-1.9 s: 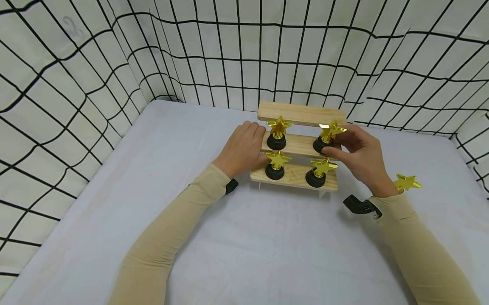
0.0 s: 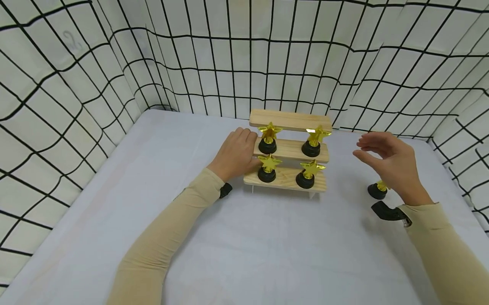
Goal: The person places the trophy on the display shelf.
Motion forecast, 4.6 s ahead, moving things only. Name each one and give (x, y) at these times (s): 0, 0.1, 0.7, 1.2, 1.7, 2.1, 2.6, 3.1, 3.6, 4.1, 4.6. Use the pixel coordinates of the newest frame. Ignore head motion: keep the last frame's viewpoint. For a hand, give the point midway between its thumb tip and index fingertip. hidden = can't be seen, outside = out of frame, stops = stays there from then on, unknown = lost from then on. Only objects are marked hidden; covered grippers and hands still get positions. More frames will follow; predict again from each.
right hand: (348, 147) (354, 149) (373, 160) (379, 171) (378, 180) (377, 182) (372, 184) (371, 187) (370, 188) (370, 188) (372, 184)

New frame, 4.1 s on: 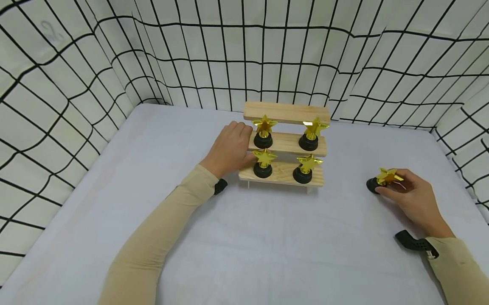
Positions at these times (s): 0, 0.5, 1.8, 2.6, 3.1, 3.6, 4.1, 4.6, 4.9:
gold star trophy with black base: (383, 180) (384, 175) (377, 136) (350, 114) (339, 98) (326, 94) (312, 98) (302, 100) (299, 99)
right hand: (369, 183) (372, 178) (364, 140) (339, 117) (329, 101) (316, 97) (303, 101) (293, 103) (289, 103)

